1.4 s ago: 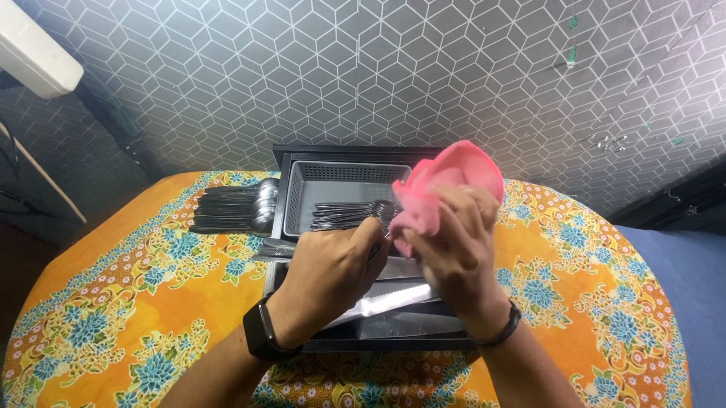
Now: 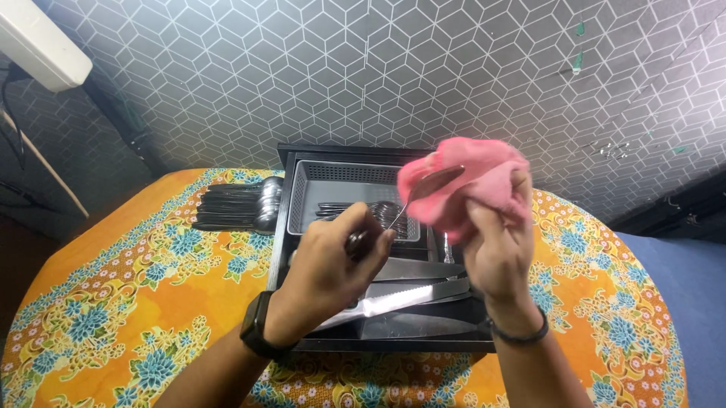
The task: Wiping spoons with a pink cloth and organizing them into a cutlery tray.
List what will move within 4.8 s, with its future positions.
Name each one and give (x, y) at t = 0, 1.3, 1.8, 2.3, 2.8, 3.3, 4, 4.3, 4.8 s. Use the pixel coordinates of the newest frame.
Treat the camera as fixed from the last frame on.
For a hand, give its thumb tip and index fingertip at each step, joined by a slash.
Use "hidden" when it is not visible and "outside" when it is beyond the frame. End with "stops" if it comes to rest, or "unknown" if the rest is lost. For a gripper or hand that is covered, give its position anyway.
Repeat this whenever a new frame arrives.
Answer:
pink cloth: (467, 184) (455, 207) (473, 216) (430, 211) (441, 212) (440, 209) (394, 288) (443, 231) (424, 213)
metal spoon: (403, 211) (413, 239) (403, 219) (404, 232) (402, 240) (405, 234) (366, 279) (395, 262) (409, 226)
small bunch of spoons: (346, 246) (336, 262) (338, 254) (345, 257) (346, 262) (348, 263) (323, 270) (329, 263) (345, 257)
left hand: (391, 237)/(372, 244) (398, 258)/(387, 252) (388, 240)/(376, 247) (397, 252)/(387, 251) (404, 258)/(394, 256) (399, 265)/(398, 244) (355, 301)/(360, 299) (363, 279)/(369, 272) (403, 251)/(403, 246)
right hand: (471, 206)/(485, 163) (477, 190)/(469, 176) (502, 171)/(487, 173) (445, 207)/(443, 195) (444, 196)/(429, 215) (449, 193)/(446, 202) (431, 305)/(395, 303) (450, 238)/(458, 252) (431, 211)/(423, 230)

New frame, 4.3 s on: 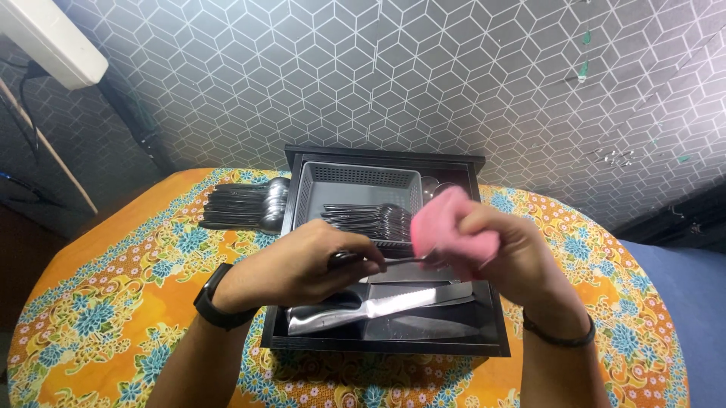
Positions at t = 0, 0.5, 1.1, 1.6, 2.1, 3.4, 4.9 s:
pink cloth: (451, 230) (432, 213) (410, 215) (415, 215) (430, 212) (412, 226) (395, 270)
metal spoon: (403, 261) (416, 225) (421, 203) (423, 212) (407, 239) (426, 206) (388, 219)
small bunch of spoons: (337, 261) (353, 255) (319, 243) (345, 253) (342, 259) (349, 245) (341, 221)
left hand: (371, 277)/(377, 271) (410, 250)/(411, 246) (389, 242)/(384, 247) (396, 252)/(398, 243) (398, 259)/(401, 247) (393, 248)/(389, 243) (394, 232)/(382, 246)
right hand: (458, 237)/(466, 252) (440, 210)/(431, 229) (405, 218)/(412, 245) (427, 211)/(421, 214) (449, 203)/(442, 203) (423, 214)/(413, 214) (387, 266)/(397, 268)

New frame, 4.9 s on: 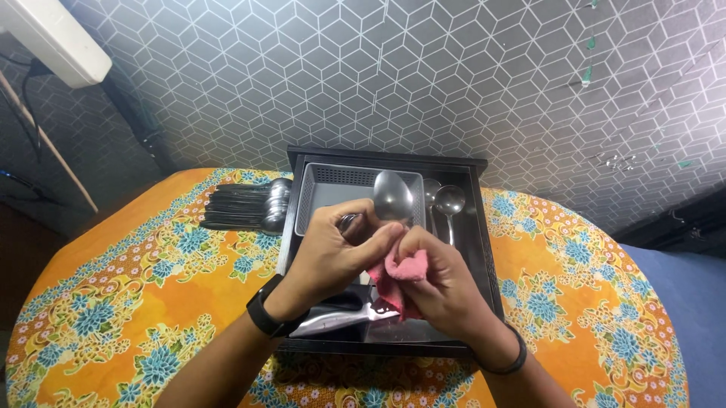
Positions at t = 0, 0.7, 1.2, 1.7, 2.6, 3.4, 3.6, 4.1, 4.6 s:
pink cloth: (399, 272) (377, 287) (382, 280) (374, 271) (503, 205) (501, 205) (501, 204) (506, 199) (502, 179)
metal spoon: (392, 221) (375, 214) (383, 216) (367, 203) (326, 166) (383, 202) (388, 201) (389, 204) hidden
metal spoon: hidden hidden hidden hidden hidden hidden hidden (297, 148) (318, 189)
small bunch of spoons: (346, 223) (334, 220) (339, 225) (332, 217) (269, 213) (327, 183) (326, 185) (297, 172) (317, 217)
left hand: (399, 234)/(387, 248) (383, 224)/(365, 242) (391, 229)/(381, 243) (378, 222)/(378, 204) (323, 178)/(315, 146) (373, 198)/(379, 195) (375, 199)/(382, 190) (323, 160)/(332, 114) (326, 147)/(337, 172)
right hand: (391, 269)/(401, 271) (375, 289)/(374, 296) (382, 273)/(369, 276) (380, 287)/(365, 282) (516, 195)/(515, 200) (516, 192)/(502, 193) (515, 191)/(505, 195) (520, 177)/(516, 180) (551, 158)/(537, 149)

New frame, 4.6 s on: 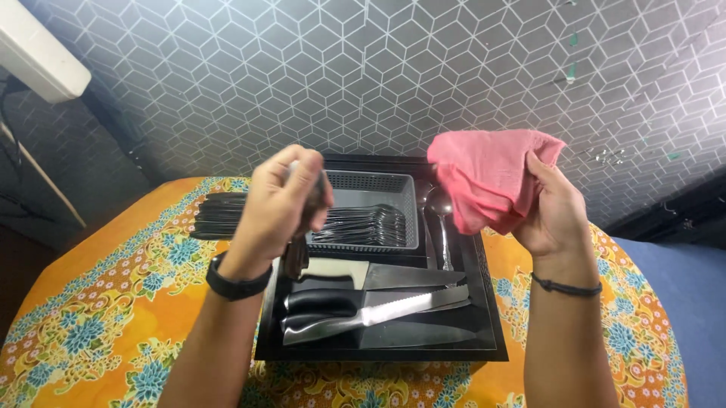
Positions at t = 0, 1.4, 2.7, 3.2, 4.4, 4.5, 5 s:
pink cloth: (488, 178) (465, 223) (479, 200) (428, 191) (455, 215) (439, 227) (455, 236)
metal spoon: (304, 193) (428, 235) (430, 257) (410, 231) (424, 258) (412, 258) (423, 267)
small bunch of spoons: (304, 221) (356, 257) (350, 273) (339, 262) (364, 281) (359, 278) (372, 281)
left hand: (310, 151)/(322, 175) (413, 253)/(414, 258) (417, 271)/(404, 264) (403, 244)/(394, 247) (413, 271)/(406, 276) (410, 266)/(399, 272) (423, 281)/(411, 288)
right hand: (534, 155)/(521, 147) (501, 198)/(494, 181) (512, 190)/(507, 171) (429, 229)/(420, 212) (462, 214)/(461, 231) (424, 237)/(431, 248) (472, 254)/(465, 253)

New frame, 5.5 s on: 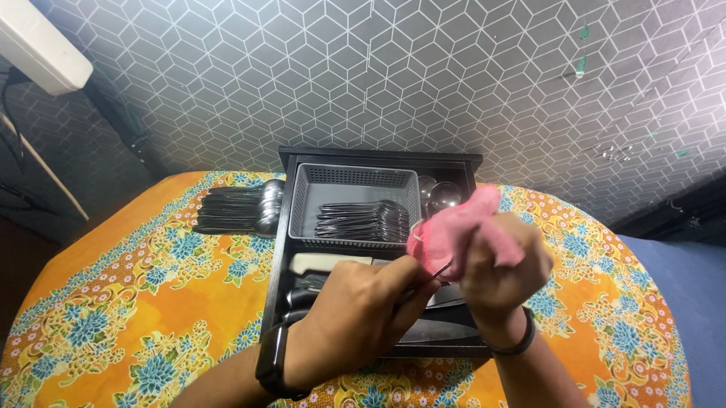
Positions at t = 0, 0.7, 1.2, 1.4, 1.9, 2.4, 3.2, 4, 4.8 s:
pink cloth: (459, 232) (467, 232) (468, 234) (463, 236) (467, 236) (460, 245) (454, 223) (442, 219) (451, 230)
small bunch of spoons: (357, 292) (378, 294) (358, 285) (352, 283) (353, 283) (355, 282) (343, 277) (335, 268) (372, 275)
left hand: (428, 289)/(416, 290) (432, 292)/(427, 286) (431, 292)/(420, 295) (427, 289)/(412, 301) (431, 292)/(412, 304) (433, 290)/(419, 299) (424, 268)/(414, 279) (415, 263)/(405, 268) (421, 282)/(411, 285)
right hand: (487, 228)/(483, 238) (505, 224)/(497, 232) (471, 227)/(460, 239) (485, 226)/(463, 233) (501, 223)/(487, 241) (452, 250)/(459, 258) (432, 235)/(451, 233) (417, 239)/(441, 231) (451, 230)/(447, 252)

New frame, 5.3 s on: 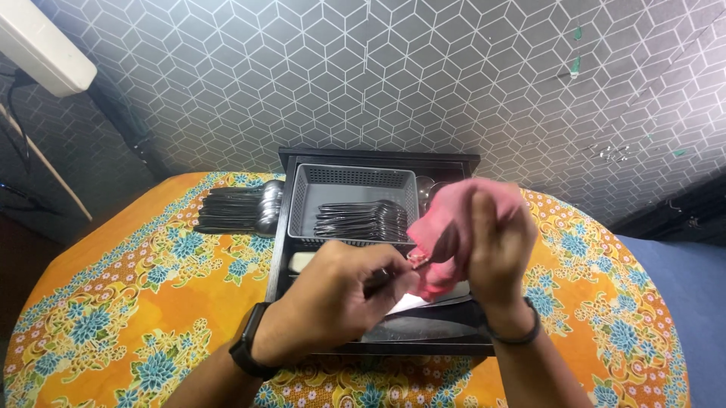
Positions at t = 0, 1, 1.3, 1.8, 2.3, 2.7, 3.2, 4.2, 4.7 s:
pink cloth: (456, 227) (489, 178) (435, 201) (408, 221) (382, 210) stops
metal spoon: (422, 262) (409, 220) (400, 215) (408, 210) (382, 201) (384, 203) stops
small bunch of spoons: (369, 279) (358, 240) (347, 243) (355, 229) (332, 214) stops
left hand: (409, 285)/(406, 287) (393, 240)/(391, 247) (390, 236)/(393, 217) (398, 220)/(387, 262) (385, 215)/(372, 240) (386, 219)/(376, 243) stops
right hand: (480, 197)/(463, 195) (513, 177)/(513, 161) (460, 209)/(453, 197) (431, 221)/(403, 204) (541, 178)/(538, 205) (483, 189)/(521, 218) (484, 214)/(502, 156) (506, 190)/(498, 162) (518, 191)/(450, 221)

